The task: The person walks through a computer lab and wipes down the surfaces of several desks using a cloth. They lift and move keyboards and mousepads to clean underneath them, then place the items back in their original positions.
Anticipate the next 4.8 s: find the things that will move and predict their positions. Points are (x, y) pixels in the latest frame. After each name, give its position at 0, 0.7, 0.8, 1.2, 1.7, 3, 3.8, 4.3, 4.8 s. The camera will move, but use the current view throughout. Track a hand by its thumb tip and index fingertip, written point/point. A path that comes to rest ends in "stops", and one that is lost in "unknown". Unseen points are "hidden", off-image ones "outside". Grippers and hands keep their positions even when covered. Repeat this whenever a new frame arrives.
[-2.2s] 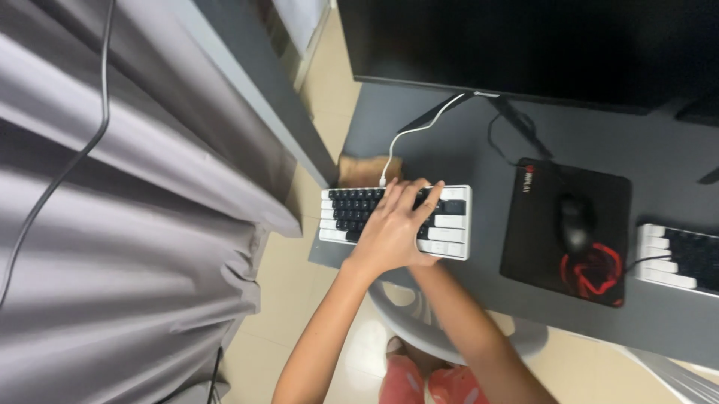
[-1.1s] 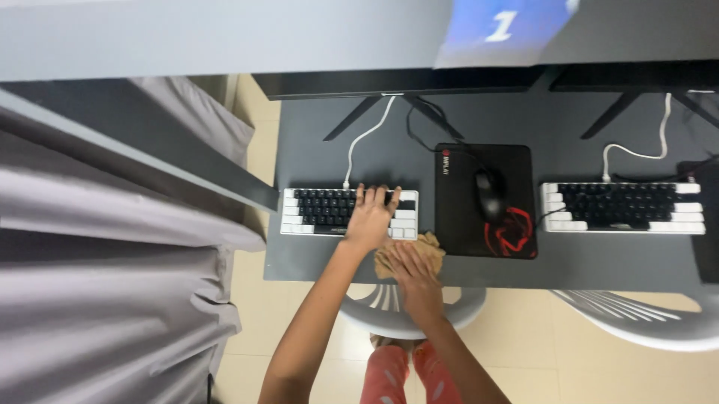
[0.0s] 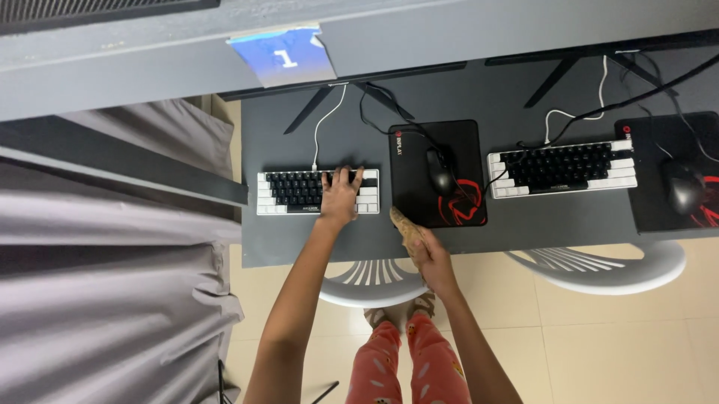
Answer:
tan cleaning cloth: (407, 232) (410, 227) (427, 231) (457, 227) (455, 224) (455, 188) (420, 152) (444, 168) (443, 122)
black mousepad with red logo: (437, 174) (437, 174) (437, 174) (437, 173) (434, 173) (399, 155) (385, 160) (396, 165) (399, 164)
left hand: (353, 216)/(359, 166) (381, 206)/(371, 174) (396, 211)/(393, 193) (409, 212)/(390, 200) (406, 211)/(397, 198) (400, 179)/(391, 176) (384, 186)/(377, 183) (398, 189)/(392, 183) (405, 187)/(398, 183)
right hand: (416, 239)/(416, 226) (422, 223)/(421, 216) (441, 210)/(437, 216) (472, 213)/(478, 213) (468, 207)/(472, 211) (470, 183)/(467, 173) (407, 165)/(408, 151) (418, 187)/(423, 167) (429, 141)/(430, 115)

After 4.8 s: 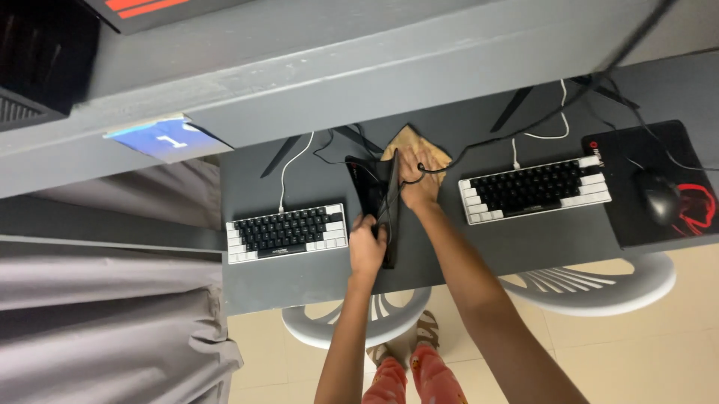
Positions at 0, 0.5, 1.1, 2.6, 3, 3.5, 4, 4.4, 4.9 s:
tan cleaning cloth: (417, 156) (425, 252) (423, 255) (430, 278) (429, 269) (426, 271) (449, 247) (500, 252) (509, 258)
black mousepad with red logo: (374, 202) (375, 205) (376, 203) (391, 216) stops
left hand: (381, 226)/(374, 221) (383, 228)/(376, 225) (381, 225)/(374, 223) (372, 262)/(354, 239) (360, 263)/(360, 249) (358, 271)/(357, 262) (407, 289)/(411, 270) (416, 295)/(416, 263) (449, 270)/(449, 262)
right hand: (405, 175)/(403, 151) (410, 274)/(405, 252) (417, 276)/(403, 259) (437, 254)/(456, 247) (438, 249)/(443, 248) (438, 247)/(444, 247) (436, 266)/(442, 246) (489, 264)/(490, 248) (518, 281)/(507, 258)

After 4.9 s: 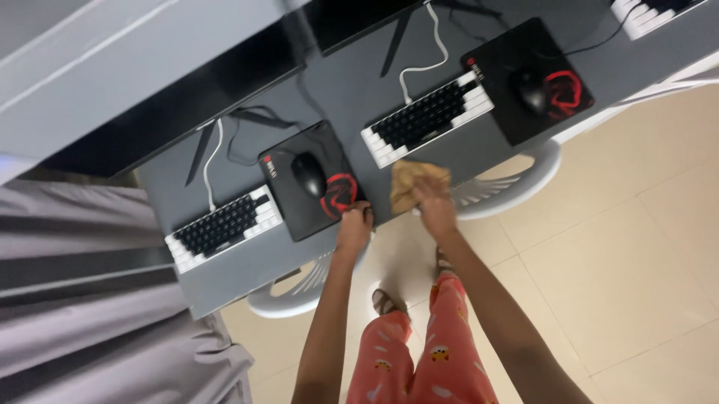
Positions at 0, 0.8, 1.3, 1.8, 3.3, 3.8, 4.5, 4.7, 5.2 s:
tan cleaning cloth: (417, 183) (383, 205) (321, 241) (340, 230) (436, 160) (400, 147) (352, 130) (352, 119) (451, 111)
black and white keyboard: (428, 119) (428, 119) (428, 119) (428, 119) (429, 118) (431, 116) (416, 119) (408, 117) (402, 118)
left hand: (369, 210)/(368, 204) (350, 237)/(338, 230) (325, 277)/(310, 268) (336, 267)/(320, 252) (411, 164)/(373, 123) (409, 160)/(372, 126) (397, 175)/(361, 148) (395, 173)/(354, 150) (398, 174)/(359, 156)
right hand: (430, 201)/(415, 183) (387, 223)/(382, 220) (328, 257)/(315, 253) (358, 235)/(340, 231) (432, 179)/(429, 171) (383, 165)/(376, 150) (354, 153)/(346, 135) (359, 129)/(353, 112) (428, 124)/(430, 107)

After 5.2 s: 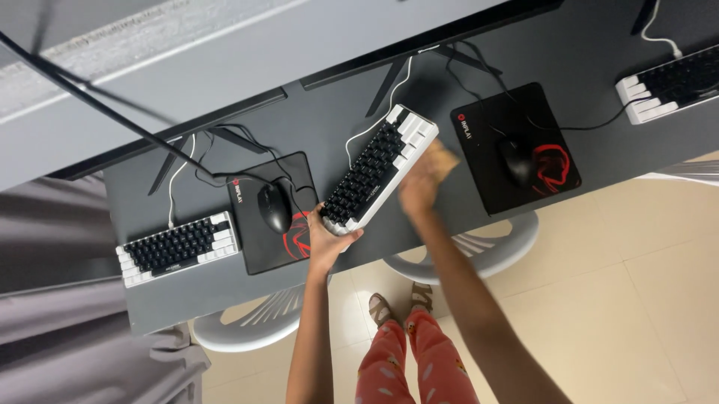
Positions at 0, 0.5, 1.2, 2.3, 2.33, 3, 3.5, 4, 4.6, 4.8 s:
tan cleaning cloth: (434, 166) (447, 162) (452, 189) (464, 220) (463, 220) (453, 221) (505, 218) (553, 178) (547, 185) (540, 201)
black and white keyboard: (377, 171) (383, 174) (394, 173) stops
black mousepad with red logo: (516, 148) (516, 148) (516, 148) (516, 148) (516, 148) (516, 148) (516, 148) (507, 146) (529, 119) (516, 127)
left hand: (360, 232)/(325, 203) (367, 230)/(328, 203) (380, 223)/(342, 194) (363, 212)/(345, 166) (362, 211)/(344, 165) (362, 208)/(343, 158) (444, 218)/(446, 199) (473, 178)/(454, 177) (538, 152)/(525, 147) (529, 157)/(512, 155)
right hand: (408, 175)/(413, 158) (439, 178)/(424, 162) (445, 204)/(440, 183) (462, 241)/(461, 224) (462, 240)/(460, 224) (454, 237)/(453, 223) (523, 218)/(518, 208) (567, 156)/(567, 156) (546, 170)/(539, 162) (534, 182)/(526, 178)

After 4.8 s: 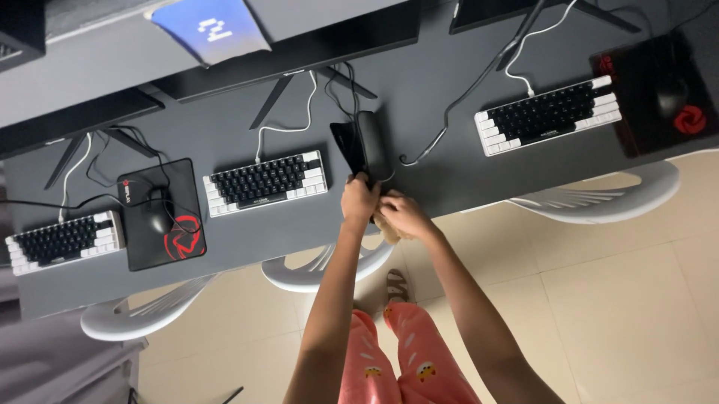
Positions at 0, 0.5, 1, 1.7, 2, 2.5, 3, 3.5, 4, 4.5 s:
tan cleaning cloth: (389, 224) (415, 180) (369, 215) (378, 116) (388, 126) (415, 142) (407, 207) (408, 215) (405, 207) (409, 205)
black mousepad with red logo: (364, 155) (341, 157) (326, 159) (335, 165) (340, 171) (361, 170) (363, 162) (373, 170) (373, 170) (366, 169)
left hand: (380, 183)/(368, 180) (345, 175)/(334, 177) (327, 180)/(317, 179) (340, 183)/(328, 182) (343, 190)/(333, 187) (363, 189)/(354, 184) (369, 181)/(360, 179) (350, 193)/(351, 184) (338, 214)/(340, 200) (337, 217)/(336, 203)
right hand: (383, 207)/(381, 202) (428, 177)/(423, 169) (358, 239)/(341, 228) (378, 134)/(376, 116) (383, 145)/(379, 129) (417, 159)/(408, 148) (404, 234)/(394, 219) (405, 196)/(417, 199) (400, 184)/(423, 186) (411, 183)/(414, 168)

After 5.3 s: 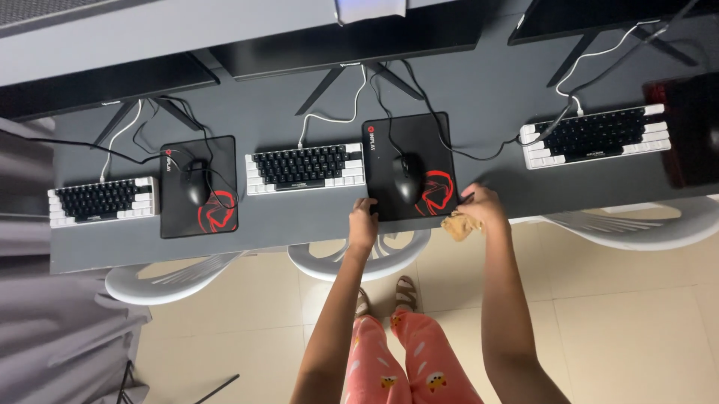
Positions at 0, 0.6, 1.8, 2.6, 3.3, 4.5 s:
tan cleaning cloth: (461, 226) (365, 214) (397, 230) (482, 150) (504, 176) (633, 171)
left hand: (373, 215)/(375, 201) (319, 203)/(312, 191) (338, 236)/(328, 216) (495, 193)/(479, 173) (496, 196)/(483, 168) (554, 188)/(549, 142)
right hand: (459, 208)/(465, 195) (364, 196)/(373, 171) (419, 215)/(405, 213) (476, 170)/(475, 154) (492, 195)/(502, 171) (605, 182)/(631, 162)

